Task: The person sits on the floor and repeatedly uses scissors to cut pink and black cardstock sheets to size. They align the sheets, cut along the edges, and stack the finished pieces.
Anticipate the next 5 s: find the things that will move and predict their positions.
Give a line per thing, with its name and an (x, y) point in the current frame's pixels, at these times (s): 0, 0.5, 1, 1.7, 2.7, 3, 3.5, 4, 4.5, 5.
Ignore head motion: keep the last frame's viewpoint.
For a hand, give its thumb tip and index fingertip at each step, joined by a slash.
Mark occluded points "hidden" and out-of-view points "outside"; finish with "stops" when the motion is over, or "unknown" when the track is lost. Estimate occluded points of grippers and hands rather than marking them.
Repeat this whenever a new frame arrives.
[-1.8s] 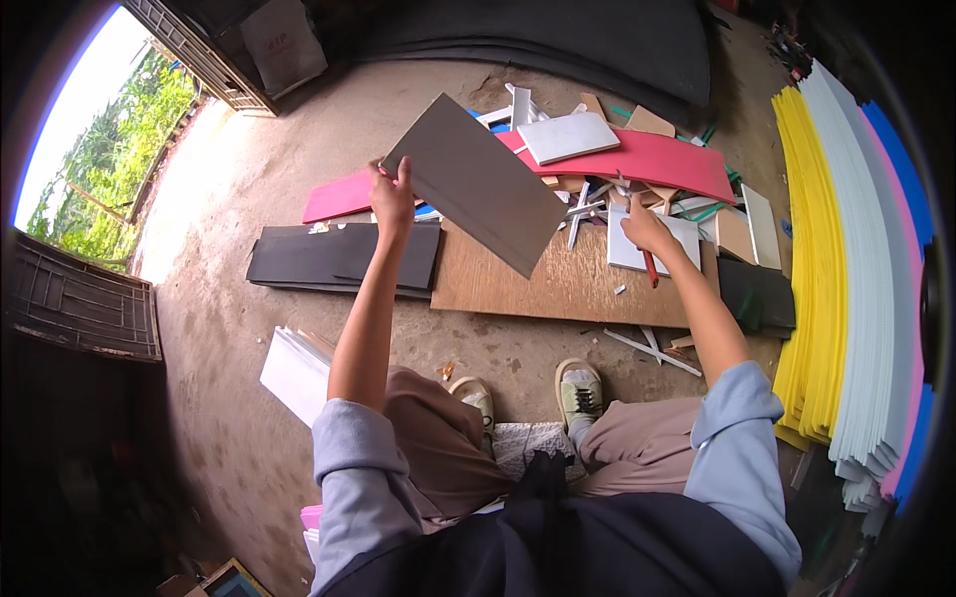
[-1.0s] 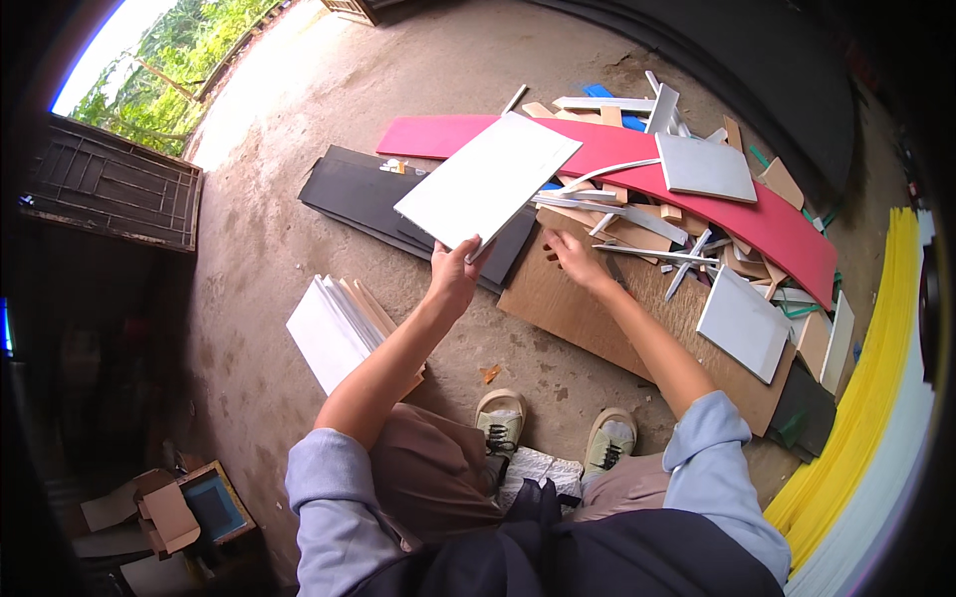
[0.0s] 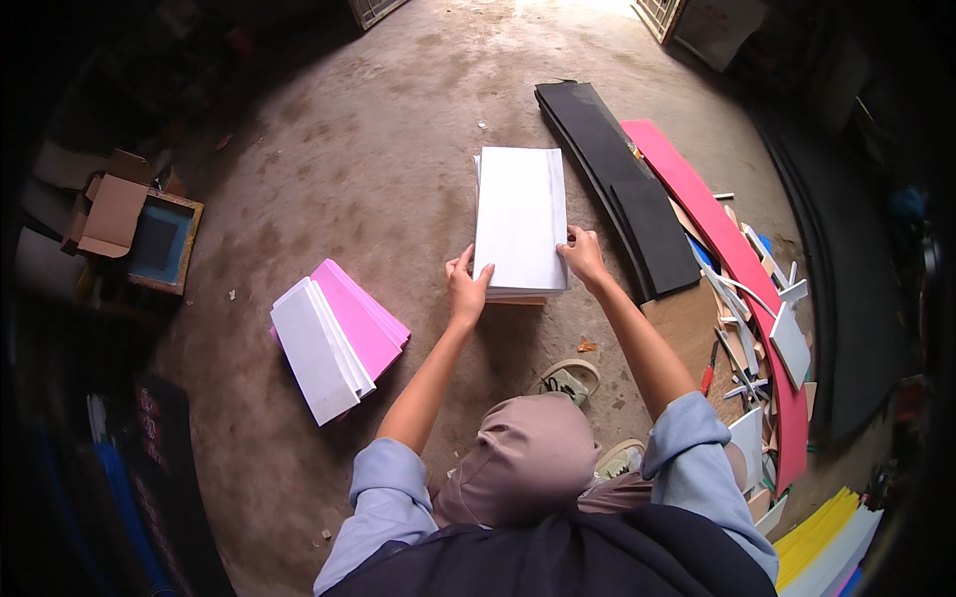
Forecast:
red utility knife: (708, 373) (708, 373) (708, 373) (724, 382) (806, 416) (821, 450) (810, 494) (739, 534) (744, 498) (748, 438)
long red foam strip: (738, 260) (738, 260) (738, 260) (738, 260) (801, 304) (825, 307) (813, 365) (730, 398) (698, 407) (681, 407)
thin white foam offcut: (747, 291) (747, 291) (747, 291) (747, 291) (773, 221) (780, 198) (721, 207) stops
left hand: (491, 266)/(470, 246) (489, 269)/(462, 239) (643, 304)/(649, 280) (729, 296)/(727, 294) (809, 265)/(805, 271) (837, 296)/(830, 302) (769, 270)/(768, 274) (726, 348)/(718, 349) (710, 378)/(703, 383) (680, 361)/(700, 341)
right hand: (556, 247)/(565, 227) (555, 246)/(565, 233) (741, 368)/(741, 361) (708, 391)/(718, 388) (820, 419)/(811, 416) (837, 454)/(831, 449) (821, 495)/(819, 495) (747, 528)/(743, 523) (746, 482)/(747, 479) (735, 438)/(745, 439)

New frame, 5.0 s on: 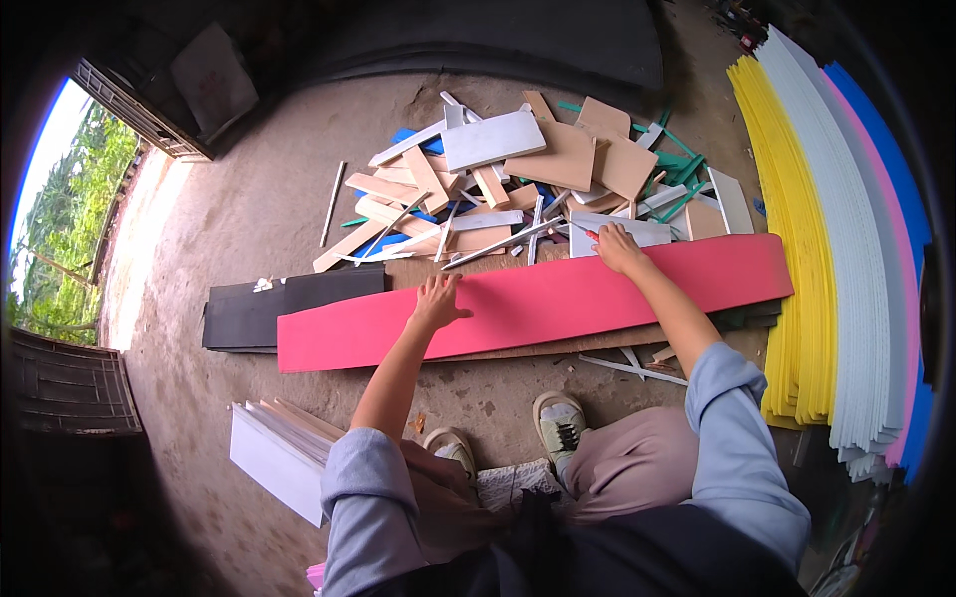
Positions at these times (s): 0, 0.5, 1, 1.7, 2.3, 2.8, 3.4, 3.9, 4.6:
red utility knife: (599, 239) (580, 197) (682, 156) (659, 247) (593, 257) (515, 299) (570, 285) (612, 253) (734, 108)
long red foam strip: (538, 301) (532, 305) (544, 285) (559, 245) (564, 271) (534, 291) (537, 283) (527, 261) (612, 126)
squarish pale gray foam sheet: (624, 234) (612, 231) (620, 155) (590, 165) stops
left hand: (469, 313)/(457, 278) (454, 309)/(440, 282) (469, 260)/(451, 257) (507, 217)/(490, 219) (434, 315)/(408, 300) (379, 371)/(355, 372) (358, 349)/(360, 361) (334, 343)/(355, 355) (431, 301)/(431, 309)
right hand: (595, 251)/(604, 234) (579, 225)/(584, 209) (670, 138)/(675, 148) (645, 225)/(649, 222) (582, 267)/(593, 241) (527, 304)/(528, 281) (568, 290)/(577, 275) (598, 233)/(603, 240) (712, 82)/(718, 81)

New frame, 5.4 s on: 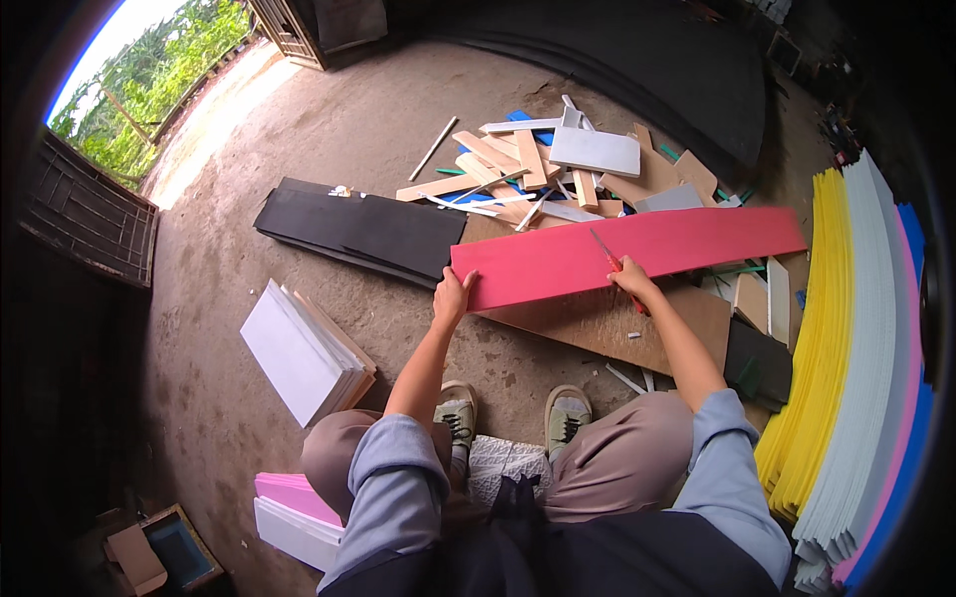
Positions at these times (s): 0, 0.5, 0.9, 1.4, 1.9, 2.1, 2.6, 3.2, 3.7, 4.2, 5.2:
red utility knife: (618, 269) (550, 258) (552, 254) (592, 258) (648, 319) (651, 335) (626, 328) stops
long red foam strip: (630, 251) (602, 253) (602, 249) (620, 251) (651, 245) (651, 245) (651, 245) (631, 249) (620, 253) (626, 257) (613, 260)
black rectangular foam template: (408, 237) (408, 237) (415, 226) (414, 193) (522, 242) (540, 256) (531, 282) (552, 282) (538, 278) (541, 281) (498, 274)
left hand: (477, 270)/(452, 274) (434, 271)/(409, 286) (442, 263)/(412, 284) (391, 241)/(383, 243) (442, 182)/(439, 197) (462, 202)/(457, 219) (468, 291)/(445, 278) (468, 290)/(465, 287) (445, 278)/(433, 264) (449, 276)/(441, 261) (450, 299)/(441, 280)
right hand: (609, 277)/(618, 267) (558, 281)/(568, 261) (561, 279)/(571, 259) (601, 276)/(610, 258) (646, 315)/(657, 304) (638, 301)/(648, 290) (587, 287)/(604, 265) (620, 268)/(627, 259) (608, 277)/(615, 269) (611, 279)/(618, 269) (579, 281)/(587, 266)

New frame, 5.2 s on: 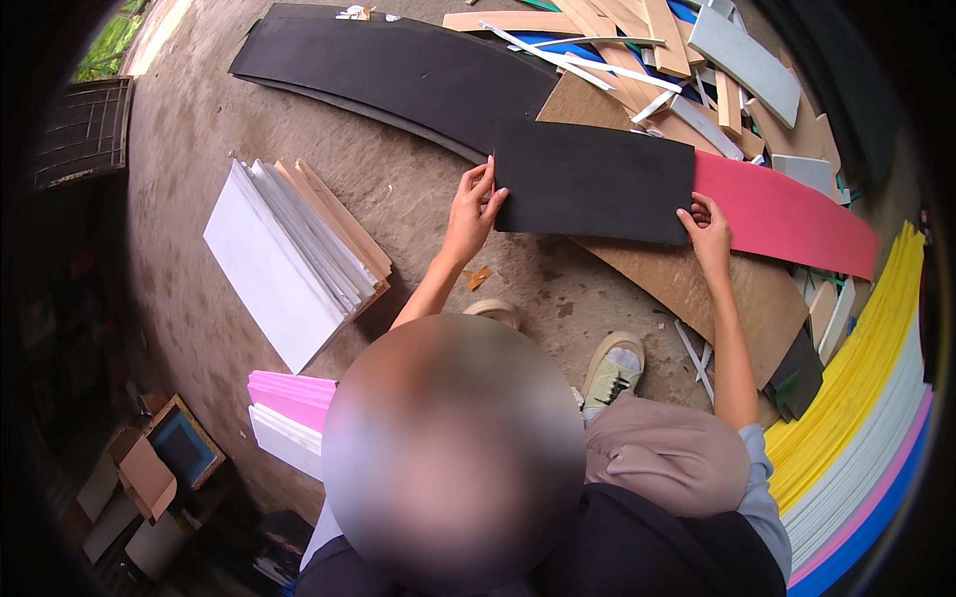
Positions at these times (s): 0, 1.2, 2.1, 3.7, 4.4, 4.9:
red utility knife: (731, 330) (731, 330) (731, 330) (707, 288) (678, 219) (679, 219)
black rectangular foam template: (593, 181) (595, 180) (597, 179) (557, 163) stops
left hand: (506, 190)/(497, 158) (503, 231)/(497, 184) (498, 179)/(466, 154) (635, 210)/(648, 154) stops
right hand: (681, 212)/(694, 196) (675, 197)/(682, 189) (672, 198)/(689, 200) (700, 293)/(711, 277) (653, 165)/(658, 170) (654, 165)/(654, 174)

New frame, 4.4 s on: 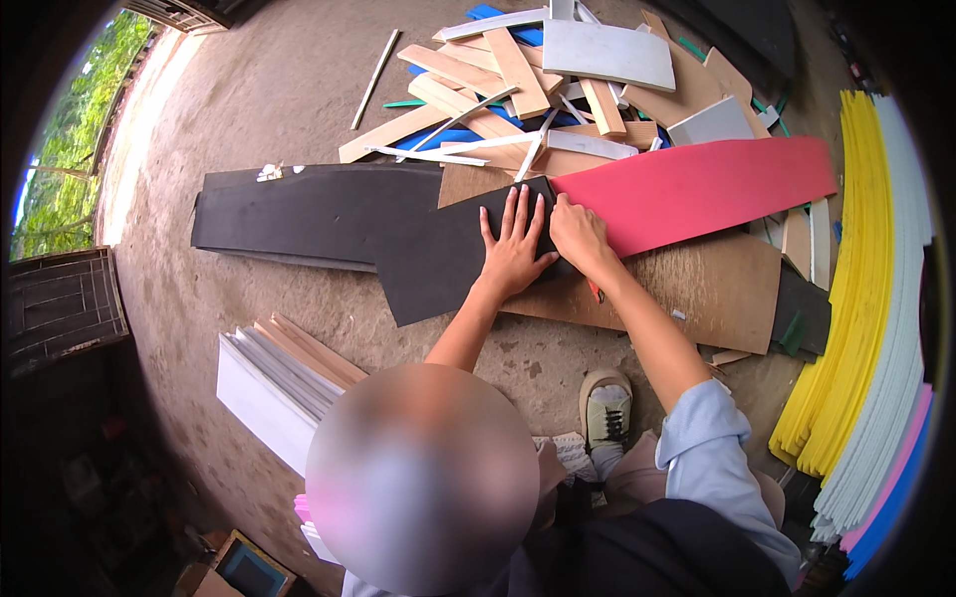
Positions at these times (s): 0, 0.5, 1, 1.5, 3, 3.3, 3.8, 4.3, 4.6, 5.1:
red utility knife: (583, 257) (584, 255) (600, 330) (606, 278) (592, 259) (593, 236) (624, 257) (631, 351) stops
long red foam strip: (627, 204) (627, 204) (627, 204) (627, 204) (627, 204) (627, 204) (650, 211) (665, 244) (662, 236) (655, 233)
black rectangular foam template: (463, 252) (463, 252) (463, 252) (463, 252) (374, 210) (332, 203) stops
left hand: (557, 257)/(542, 199) (557, 256)/(542, 199) (554, 252)/(540, 195) (554, 255)/(537, 197) (438, 228)/(447, 194) (506, 220)/(499, 175) (551, 226)/(537, 180) (584, 255)/(572, 236) (589, 250)/(571, 238) (588, 256)/(573, 247)
right hand: (557, 209)/(565, 209) (557, 209)/(564, 215) (583, 296)/(587, 297) (588, 244)/(594, 250) (573, 214)/(578, 225) (573, 198)/(580, 208) (595, 208)/(604, 209) (602, 280)/(612, 277) (601, 278)/(610, 279) (602, 287)/(605, 282)

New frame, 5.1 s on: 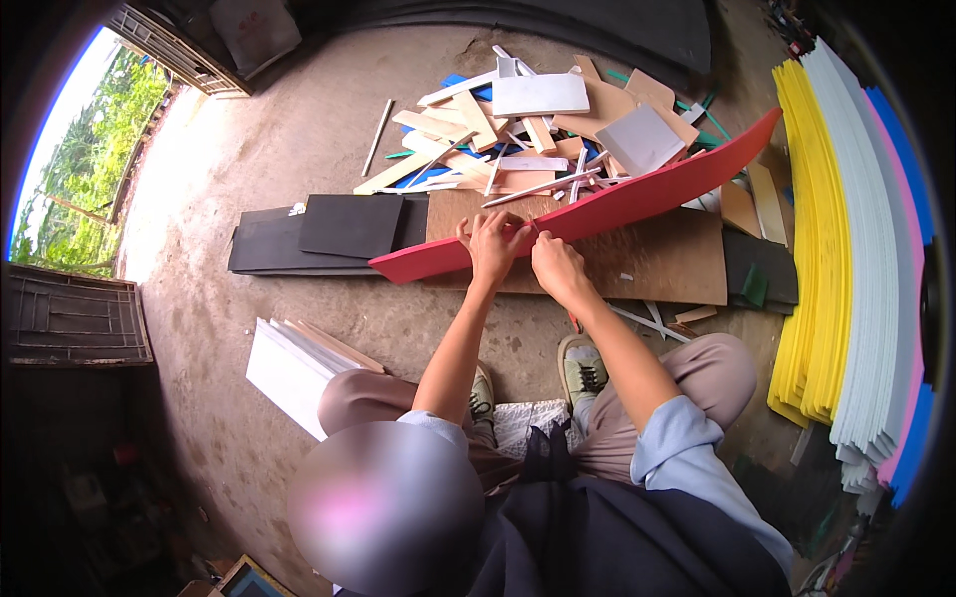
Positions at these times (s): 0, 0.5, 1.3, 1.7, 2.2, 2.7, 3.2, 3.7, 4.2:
red utility knife: (557, 276) (551, 298) (619, 228) (543, 205) (523, 225) (502, 246) (482, 267) stops
long red foam strip: (592, 216) (582, 226) (639, 164) stops
red rectangular foam piece: hidden hidden (388, 209) (374, 198) (364, 213) (280, 252) (271, 461) (330, 452) (324, 462)
left hand: (529, 229)/(519, 226) (529, 237)/(521, 231) (354, 176)/(336, 175) (307, 237)/(306, 239) (363, 267)/(345, 259) (311, 325)/(295, 332) (308, 504)/(306, 502) (362, 470)/(357, 476) (333, 478)/(323, 488)
right hand: (544, 249)/(548, 249) (540, 275)/(542, 269) (593, 206)/(596, 194) (532, 211)/(534, 190) (461, 239)/(470, 220) (328, 271)/(318, 248) (300, 458)/(278, 427) (363, 446)/(344, 427) (337, 464)/(327, 459)

